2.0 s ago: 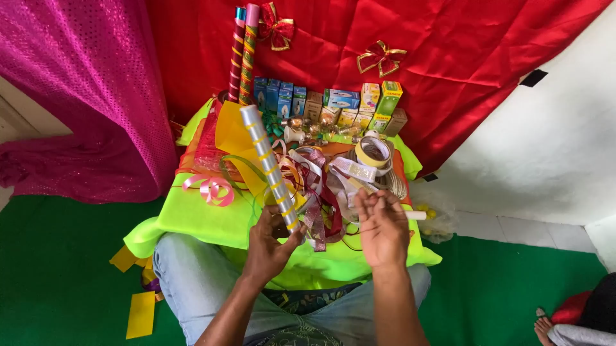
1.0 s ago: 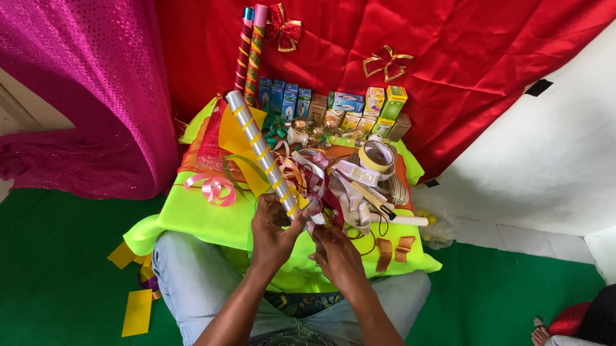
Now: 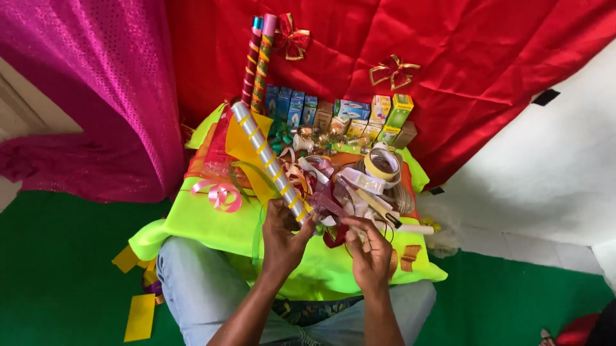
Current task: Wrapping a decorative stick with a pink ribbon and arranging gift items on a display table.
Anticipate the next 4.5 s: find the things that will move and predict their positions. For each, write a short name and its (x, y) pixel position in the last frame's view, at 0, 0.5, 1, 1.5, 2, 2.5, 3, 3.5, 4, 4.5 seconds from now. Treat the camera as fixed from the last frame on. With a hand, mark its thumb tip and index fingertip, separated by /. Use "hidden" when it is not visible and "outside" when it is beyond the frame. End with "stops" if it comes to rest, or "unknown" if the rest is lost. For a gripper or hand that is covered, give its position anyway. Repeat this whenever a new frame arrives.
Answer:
silver stick with yellow spiral: (273, 165) (279, 171) (277, 175) (277, 182) (274, 189) (257, 199) (240, 219) (250, 219) (260, 212) (272, 197)
left hand: (317, 216)/(295, 205) (319, 221)/(303, 207) (317, 222)/(304, 205) (317, 225)/(310, 211) (313, 225)/(310, 220) (318, 221)/(314, 234) (305, 217)/(303, 226) (314, 227)/(316, 238) (321, 231)/(315, 239) (325, 237)/(317, 216)
right hand: (349, 232)/(343, 221) (346, 229)/(341, 229) (352, 225)/(346, 226) (351, 227)/(344, 227) (346, 232)/(342, 235) (331, 247)/(326, 249) (312, 261)/(315, 248) (323, 256)/(338, 226) (325, 248)/(327, 236) (329, 248)/(326, 237)

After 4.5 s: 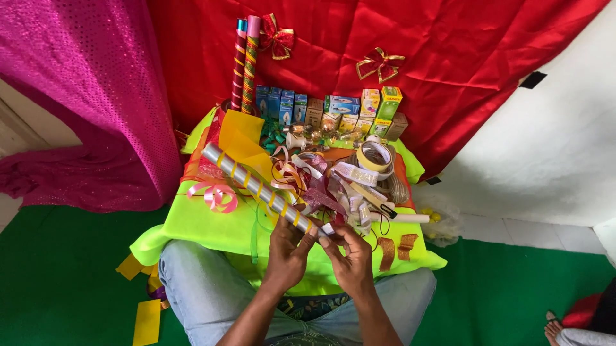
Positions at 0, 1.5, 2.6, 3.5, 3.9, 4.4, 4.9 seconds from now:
silver stick with yellow spiral: (264, 193) (262, 199) (244, 208) (260, 216) (260, 211) (275, 206) (289, 212)
left hand: (318, 229)/(310, 210) (317, 225)/(301, 221) (301, 221)/(302, 220) (309, 222)/(308, 230) (317, 227)/(315, 235) (260, 198)/(284, 194) (284, 204)/(303, 210)
right hand: (322, 240)/(319, 229) (316, 244)/(323, 233) (326, 248)/(327, 235) (321, 248)/(335, 223) (319, 245)/(322, 232) (328, 248)/(332, 228) (301, 254)/(312, 225)

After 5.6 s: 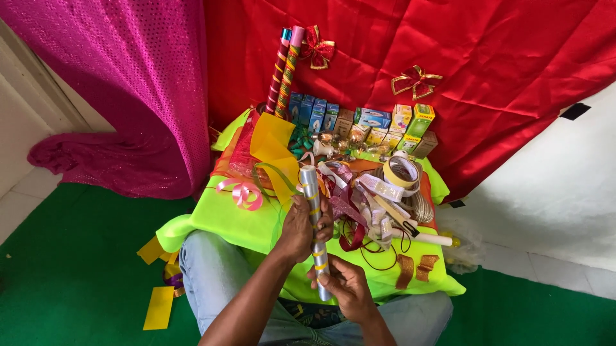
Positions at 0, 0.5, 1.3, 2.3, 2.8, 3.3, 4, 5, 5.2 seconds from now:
silver stick with yellow spiral: (316, 233) (287, 208) (287, 212) (317, 217) (270, 193) (273, 196) (270, 197) (273, 190) (276, 192)
dark red ribbon: (351, 235) (351, 235) (351, 235) (351, 235) (351, 235) (351, 235) (354, 211) (369, 189) (369, 189)
left hand: (295, 193)/(326, 212) (251, 171)/(278, 178) (241, 186)/(280, 195) (311, 195)/(324, 194) (275, 187)/(270, 175) (281, 197)/(273, 189) (277, 201)/(272, 191) (281, 198)/(275, 185) (283, 199)/(277, 186)
right hand: (319, 275)/(310, 264) (342, 268)/(340, 245) (326, 270)/(332, 261) (322, 270)/(321, 258) (349, 263)/(346, 254) (357, 263)/(357, 247) (361, 222)/(361, 209) (401, 209)/(397, 194) (390, 226)/(387, 212)

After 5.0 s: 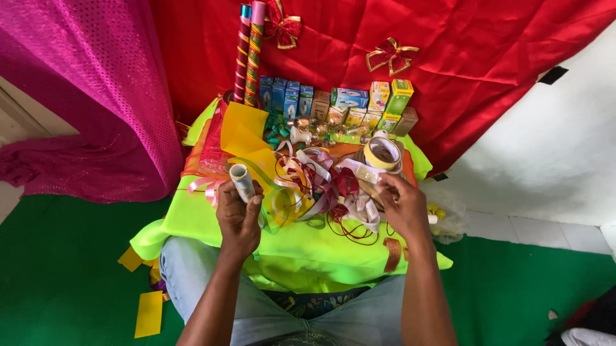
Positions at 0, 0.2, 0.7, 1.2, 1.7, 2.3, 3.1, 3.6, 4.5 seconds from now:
silver stick with yellow spiral: (245, 187) (249, 189) (250, 188) (253, 189) (260, 179) (284, 137) (271, 112) (273, 120) (279, 146)
long pale pink ribbon: (289, 164) (289, 164) (285, 164) (296, 148) (301, 128) (309, 116) (309, 109) (295, 142) (294, 171)
yellow paper sheet: (244, 129) (244, 129) (244, 129) (244, 129) (244, 129) (244, 129) (244, 129) (244, 129) (298, 162)
left hand: (255, 195)/(247, 182) (258, 196)/(249, 182) (259, 198)/(250, 186) (262, 199)/(255, 188) (276, 188)/(270, 175) (307, 147)/(290, 132) (303, 87)/(302, 89) (299, 101)/(302, 99) (311, 126)/(308, 126)
right hand: (383, 192)/(378, 176) (373, 210)/(369, 196) (298, 186)/(291, 171) (296, 134)/(295, 135) (326, 90)/(325, 95) (342, 87)/(341, 90) (361, 115)/(357, 115) (312, 183)/(303, 164) (296, 169)/(305, 137)

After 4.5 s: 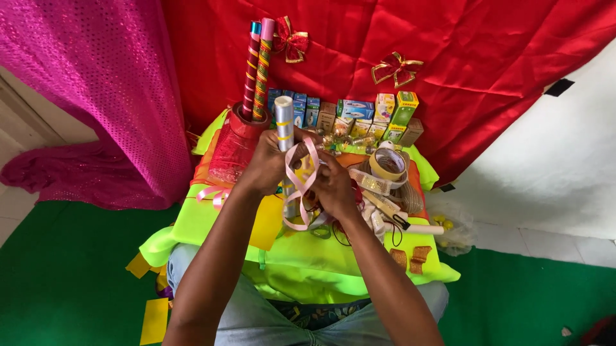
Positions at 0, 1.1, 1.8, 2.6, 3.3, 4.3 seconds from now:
silver stick with yellow spiral: (288, 159) (274, 132) (302, 140) (319, 161) (315, 166) (301, 175)
long pale pink ribbon: (302, 183) (294, 158) (310, 182) (320, 192) stops
yellow paper sheet: (306, 173) (320, 156) (335, 153) (316, 144) stops
left hand: (320, 140)/(316, 140) (283, 141)/(279, 112) (315, 146)/(311, 134) (340, 162)/(337, 156) (332, 170)/(335, 164) (330, 173)/(328, 161)
right hand: (304, 180)/(313, 150) (348, 163)/(350, 159) (355, 164)/(359, 161) (344, 168)/(350, 156) (344, 168)/(341, 164) (339, 167)/(332, 166)

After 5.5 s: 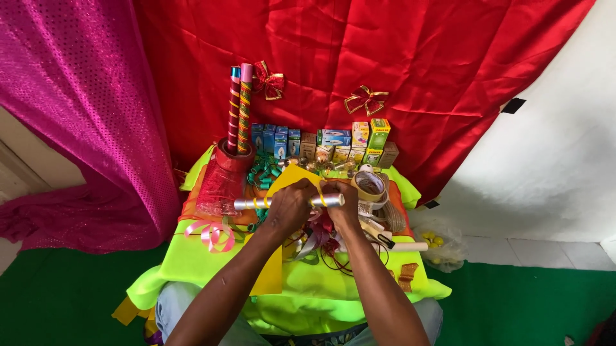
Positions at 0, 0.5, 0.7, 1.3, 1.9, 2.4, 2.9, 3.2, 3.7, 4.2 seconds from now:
silver stick with yellow spiral: (289, 203) (288, 200) (288, 181) (278, 176) (265, 155) (173, 146) (132, 176) (181, 193) (282, 217) (281, 214)
long pale pink ribbon: (310, 217) (307, 216) (292, 219) (299, 199) (298, 222) (268, 167) (244, 153) (272, 172) (346, 211) (334, 221)
yellow paper sheet: (295, 180) (310, 174) (315, 191) (312, 194) (286, 203) stops
left hand: (305, 201)/(317, 196) (311, 197)/(315, 186) (306, 185)/(307, 177) (300, 162)/(300, 149) (285, 131)/(281, 116) (202, 113)/(191, 102) (97, 145)/(84, 137) (170, 155)/(168, 158) (297, 190)/(293, 177) (295, 189)/(293, 184)
right hand: (321, 182)/(319, 189) (334, 176)/(330, 183) (333, 181)/(333, 183) (336, 183)/(336, 182) (305, 202)/(305, 189) (307, 214)/(309, 217) (379, 168)/(374, 166) (409, 150)/(377, 156) (396, 148)/(366, 151) (344, 172)/(340, 165)

